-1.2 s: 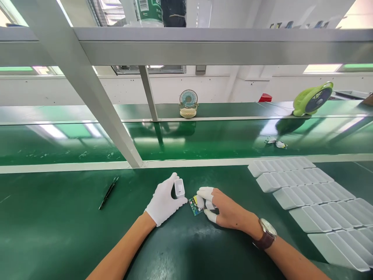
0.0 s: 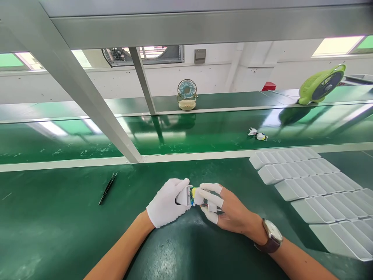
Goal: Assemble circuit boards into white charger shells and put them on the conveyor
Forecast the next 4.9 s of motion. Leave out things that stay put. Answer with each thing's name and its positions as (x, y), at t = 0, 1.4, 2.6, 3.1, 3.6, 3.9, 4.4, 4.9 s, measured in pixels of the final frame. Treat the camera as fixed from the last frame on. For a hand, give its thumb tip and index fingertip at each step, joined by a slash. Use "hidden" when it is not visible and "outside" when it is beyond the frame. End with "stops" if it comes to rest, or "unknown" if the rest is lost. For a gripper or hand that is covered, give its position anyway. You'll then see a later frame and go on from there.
white charger shell: (184, 196) (185, 197) (188, 198) (188, 194) (186, 191) (186, 194) (192, 194) (195, 191)
circuit board with white plug cap: (196, 197) (198, 196) (200, 201) (186, 189) (185, 187) (184, 187) (196, 187) (201, 184)
circuit board with white plug cap: (261, 136) (261, 136) (261, 136) (261, 136) (261, 136) (261, 136) (183, 139) (205, 141)
left hand: (183, 204)/(188, 181) (185, 204)/(191, 185) (191, 204)/(195, 187) (190, 194)/(190, 187) (188, 189)/(190, 183) (179, 200)/(180, 184) (178, 149)/(177, 141) (202, 146)/(202, 139)
right hand: (208, 206)/(199, 192) (206, 207)/(198, 192) (202, 207)/(195, 190) (201, 202)/(196, 189) (199, 205)/(188, 193) (199, 206)/(187, 192) (202, 209)/(191, 192) (202, 209)/(193, 193)

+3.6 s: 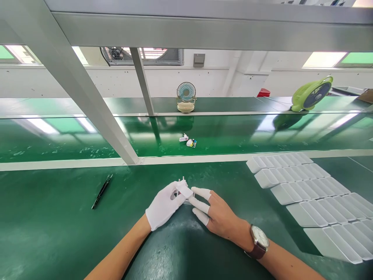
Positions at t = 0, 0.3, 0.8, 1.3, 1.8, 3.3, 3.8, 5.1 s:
white charger shell: (185, 195) (185, 198) (189, 197) (191, 194) (191, 197) (186, 197) (192, 196) (195, 194)
circuit board with white plug cap: (184, 191) (182, 190) (186, 189) (187, 186) (184, 180) (185, 188) (188, 189) (190, 189)
circuit board with white plug cap: (191, 143) (191, 143) (184, 141) (206, 144) (270, 192) (239, 192) stops
left hand: (187, 192)/(189, 187) (177, 204)/(178, 187) (176, 152)/(176, 143) (200, 149)/(201, 142) (247, 194)/(254, 186) (185, 197)/(187, 203) (190, 204)/(193, 205) (189, 202)/(191, 203)
right hand: (197, 210)/(187, 197) (197, 210)/(186, 196) (201, 213)/(191, 196) (201, 214)/(192, 196) (201, 212)/(192, 196) (203, 199)/(195, 187) (203, 203)/(194, 192) (206, 209)/(198, 208)

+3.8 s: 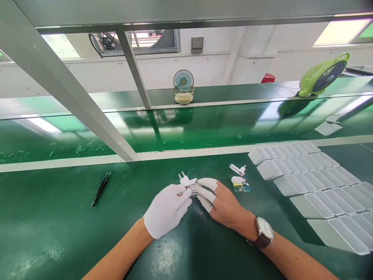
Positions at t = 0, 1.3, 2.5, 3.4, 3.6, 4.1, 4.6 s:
white charger shell: (191, 191) (194, 189) (192, 192) (194, 196) (192, 196) (195, 199) (193, 187)
circuit board with white plug cap: (186, 184) (189, 184) (190, 186) hidden hidden hidden (195, 176)
left hand: (189, 200)/(192, 200) (188, 198)/(190, 198) (184, 193)/(185, 197) (195, 206)/(196, 186) (195, 207)/(197, 192) (196, 209)/(197, 191) (194, 201)/(190, 191)
right hand: (202, 198)/(192, 187) (205, 205)/(197, 203) (202, 199)/(193, 194) (200, 189)/(192, 192) (199, 189)/(191, 192) (200, 191)/(190, 190) (201, 193)/(195, 183)

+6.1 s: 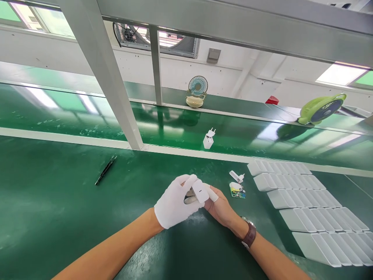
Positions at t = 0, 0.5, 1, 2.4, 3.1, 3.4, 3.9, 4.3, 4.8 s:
white charger shell: (200, 192) (202, 193) (198, 191) (184, 185) (189, 190) (192, 189) (195, 193) (196, 193) (189, 187)
left hand: (199, 200)/(200, 184) (200, 200)/(199, 183) (198, 204)/(195, 177) (178, 167)/(174, 159) (186, 185)/(184, 169) (196, 201)/(193, 175) (198, 204)/(196, 175) (198, 205)/(196, 176) (192, 195)/(194, 185)
right hand: (203, 186)/(191, 187) (202, 188)/(190, 190) (205, 187)/(197, 181) (201, 196)/(193, 187) (198, 190)/(195, 179) (203, 188)/(192, 189) (198, 192)/(187, 195) (197, 191)/(185, 195) (196, 193)/(194, 180)

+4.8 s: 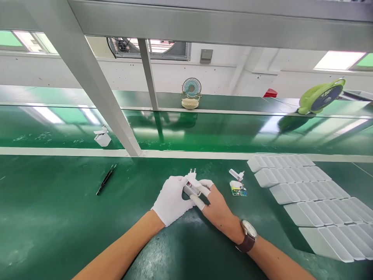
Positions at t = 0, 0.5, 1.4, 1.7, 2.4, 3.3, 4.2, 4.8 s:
white charger shell: (191, 190) (197, 191) (175, 137) (161, 136) (68, 134) stops
circuit board with white plug cap: (191, 180) (197, 183) (180, 132) (165, 131) (68, 128) stops
circuit board with white plug cap: (238, 188) (238, 188) (238, 188) (238, 188) (238, 188) (238, 188) (229, 187) (221, 183)
white charger shell: (254, 165) (254, 165) (254, 165) (254, 165) (259, 173) (178, 175) (182, 179) (184, 180)
left hand: (191, 198)/(192, 187) (195, 196)/(189, 186) (179, 137)/(174, 138) unknown
right hand: (195, 196)/(192, 183) (203, 192)/(198, 182) (196, 209)/(195, 203) (194, 209)/(196, 205) (197, 205)/(195, 204) (199, 206)/(197, 202) (229, 198)/(233, 182) (229, 194)/(225, 174)

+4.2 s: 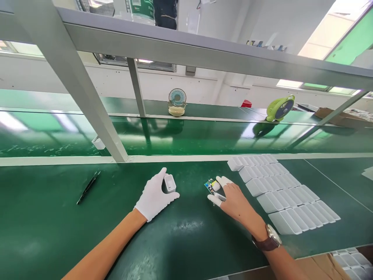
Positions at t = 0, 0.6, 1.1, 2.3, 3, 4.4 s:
circuit board with white plug cap: (212, 186) (205, 183) (187, 182) (183, 191) (184, 192) (174, 187)
white charger shell: (170, 183) (172, 184) (174, 188) (174, 195) (176, 196) (178, 194)
left hand: (175, 193)/(165, 169) (174, 194)/(168, 174) (174, 198)/(172, 175) (176, 192)/(183, 183) (176, 192)/(183, 187) (175, 190)/(177, 183)
right hand: (212, 196)/(215, 181) (211, 191)/(208, 174) (193, 191)/(190, 173) (194, 201)/(184, 184) (193, 200)/(182, 188) (189, 196)/(180, 185)

